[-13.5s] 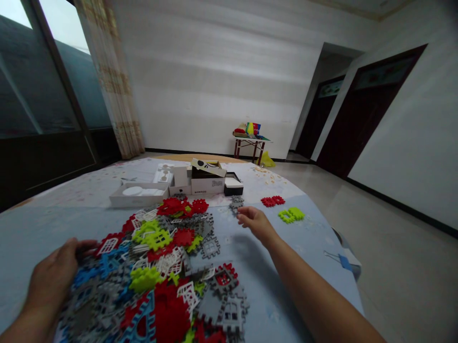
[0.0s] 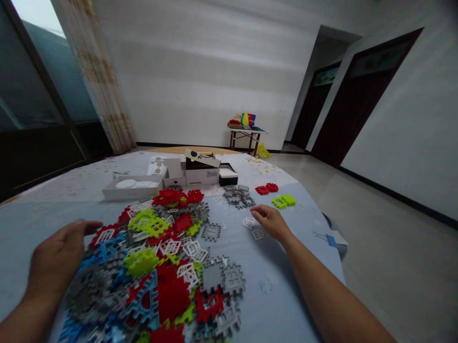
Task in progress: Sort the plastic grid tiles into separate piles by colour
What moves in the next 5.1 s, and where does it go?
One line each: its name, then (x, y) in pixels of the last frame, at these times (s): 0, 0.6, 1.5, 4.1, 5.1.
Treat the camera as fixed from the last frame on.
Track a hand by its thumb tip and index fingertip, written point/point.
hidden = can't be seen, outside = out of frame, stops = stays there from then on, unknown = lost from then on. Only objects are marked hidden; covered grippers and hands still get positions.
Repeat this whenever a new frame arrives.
grey square window tile: (211, 232) (211, 232) (211, 232) (234, 203) (243, 201)
white lattice tile: (191, 249) (192, 246) hidden (243, 230) hidden
right hand: (254, 213)/(250, 212) (258, 211)/(255, 210) (261, 209)/(258, 209) (229, 208)/(225, 203) (217, 227)/(209, 215)

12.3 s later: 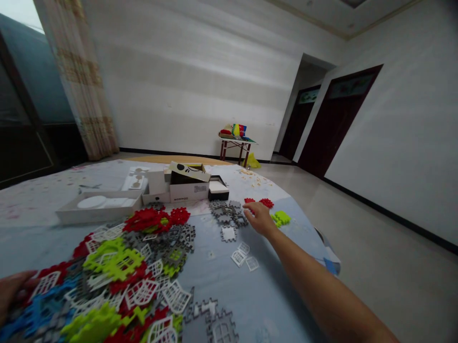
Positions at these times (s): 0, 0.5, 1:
red grid tile: (250, 202) (255, 210) (255, 210)
right hand: (245, 212)/(242, 209) (249, 231)/(245, 225) (231, 260)/(225, 251)

